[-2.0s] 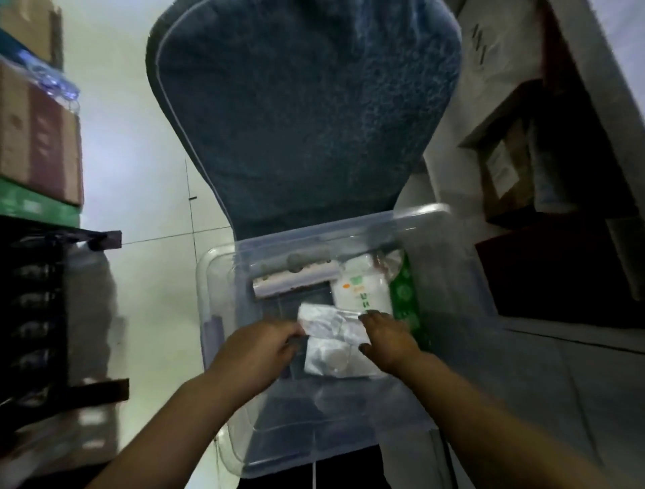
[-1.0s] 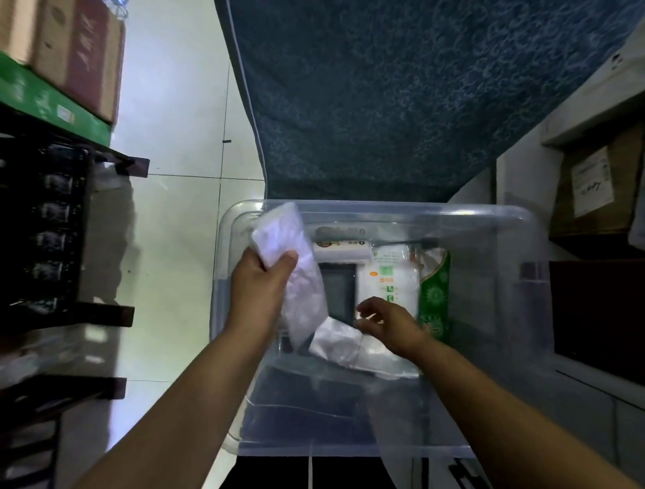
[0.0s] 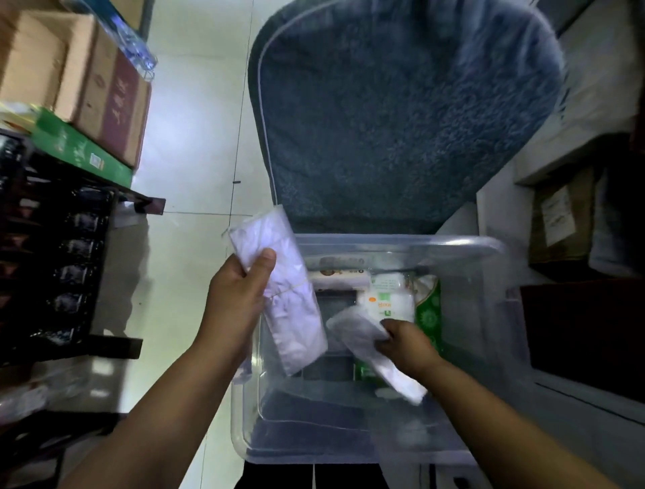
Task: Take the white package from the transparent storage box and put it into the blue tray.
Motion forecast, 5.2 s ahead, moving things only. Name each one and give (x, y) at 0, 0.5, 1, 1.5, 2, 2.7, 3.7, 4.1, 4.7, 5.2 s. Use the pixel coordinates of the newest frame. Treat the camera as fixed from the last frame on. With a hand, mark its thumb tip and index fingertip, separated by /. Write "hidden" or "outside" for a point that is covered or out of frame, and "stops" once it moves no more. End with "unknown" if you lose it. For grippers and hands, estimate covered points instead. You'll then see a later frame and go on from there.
translucent white bag bundle: (281, 290) (368, 357) (471, 309) outside hidden hidden hidden hidden hidden hidden
left hand: (269, 246)/(280, 253) (330, 220)/(356, 247) (626, 353)/(567, 322) unknown
right hand: (377, 341)/(373, 342) (506, 305)/(486, 260) outside unknown

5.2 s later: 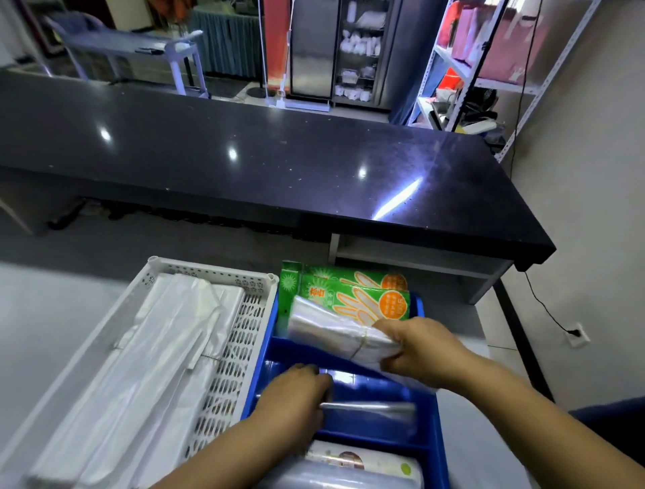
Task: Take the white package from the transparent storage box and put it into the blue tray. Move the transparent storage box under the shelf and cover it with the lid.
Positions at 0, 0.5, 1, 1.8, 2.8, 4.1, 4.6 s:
white bag bundle with rubber band: (355, 341) (328, 383) (341, 375) (350, 370) (344, 377) hidden hidden
clear plastic bag pack: (353, 411) (353, 419) (339, 409) stops
left hand: (317, 402)/(324, 394) (320, 418)/(317, 418) (320, 417)/(317, 400) (288, 429)/(308, 396) (170, 485)/(168, 457) outside outside
right hand: (380, 362)/(371, 335) (358, 394)/(345, 365) (368, 378)/(351, 361) (384, 421)/(373, 383) (281, 399)/(273, 385) outside outside

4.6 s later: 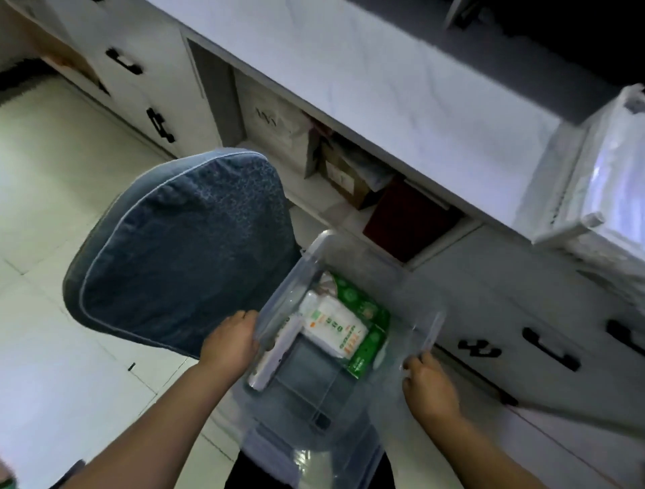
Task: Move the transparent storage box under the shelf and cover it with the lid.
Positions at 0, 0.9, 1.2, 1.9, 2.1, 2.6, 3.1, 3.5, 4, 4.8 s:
transparent storage box: (328, 358) (386, 456) outside outside outside outside outside outside outside outside
left hand: (252, 335)/(255, 319) (356, 400)/(352, 391) outside outside outside outside outside outside outside outside
right hand: (410, 376)/(405, 365) outside outside outside outside outside outside outside outside outside

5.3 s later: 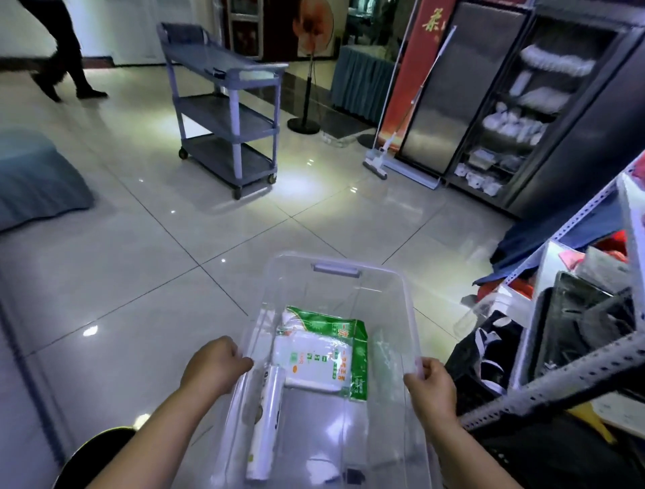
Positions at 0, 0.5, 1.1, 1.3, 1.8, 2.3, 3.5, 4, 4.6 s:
transparent storage box: (324, 375) (318, 248) (379, 188) (390, 184) (420, 191) (435, 224) (425, 269) stops
left hand: (242, 356)/(233, 357) (269, 225)/(260, 222) (345, 169)/(339, 166) (361, 164)/(356, 162) (404, 169)/(400, 167) (417, 204)/(414, 203) (404, 256)/(402, 256) (453, 250)/(454, 253) (465, 255)/(467, 258)
right hand: (407, 373)/(408, 361) (381, 256)/(383, 249) (422, 198)/(423, 195) (430, 193)/(433, 192) (455, 206)/(460, 207) (464, 239)/(468, 242) (448, 282)/(453, 283) (479, 269)/(484, 266) (505, 296)/(510, 301)

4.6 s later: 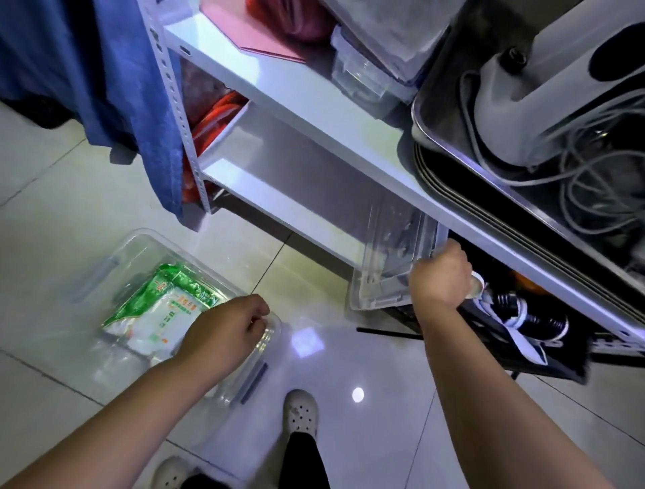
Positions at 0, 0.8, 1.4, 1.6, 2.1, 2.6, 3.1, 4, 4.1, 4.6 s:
transparent box lid: (398, 252) (311, 247) (204, 303) (175, 331) (174, 329) (172, 324) (167, 324) (178, 334) stops
left hand: (260, 315)/(268, 307) (294, 285)/(273, 261) (122, 372)/(116, 360) (110, 406)/(105, 399) (132, 404)/(123, 415) (182, 407)/(149, 369) (195, 415)/(164, 370) (78, 327)/(39, 306) (73, 310)/(35, 291) (85, 292)/(72, 270)
right hand: (432, 263)/(439, 255) (278, 355)/(292, 328) (287, 329)/(301, 323) (263, 315)/(270, 309) (251, 313)/(259, 303) (251, 337)/(276, 330) (235, 378)/(244, 384) (146, 318)/(142, 307) (145, 313)/(141, 295) (150, 315)/(141, 287)

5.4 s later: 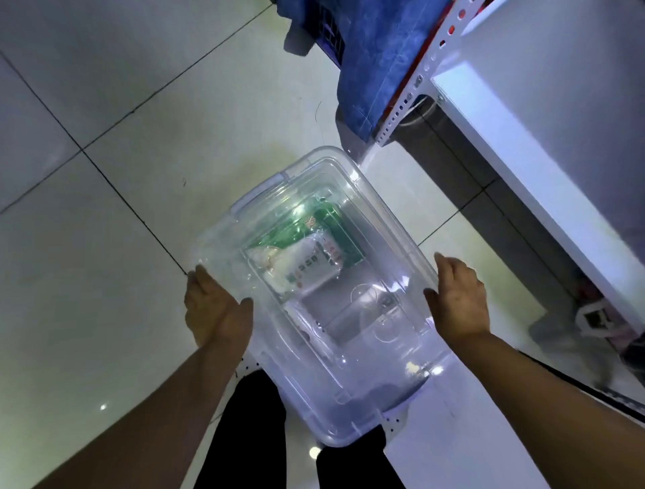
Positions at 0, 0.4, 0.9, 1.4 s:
transparent storage box: (322, 297) (337, 309) (470, 313) (631, 288)
transparent box lid: (322, 294) (343, 312) (513, 328) outside
left hand: (249, 303)/(196, 275) (270, 343)/(261, 344) (368, 338)/(340, 321) (627, 161)/(615, 102)
right hand: (429, 295)/(440, 264) (454, 323)/(461, 304) outside outside

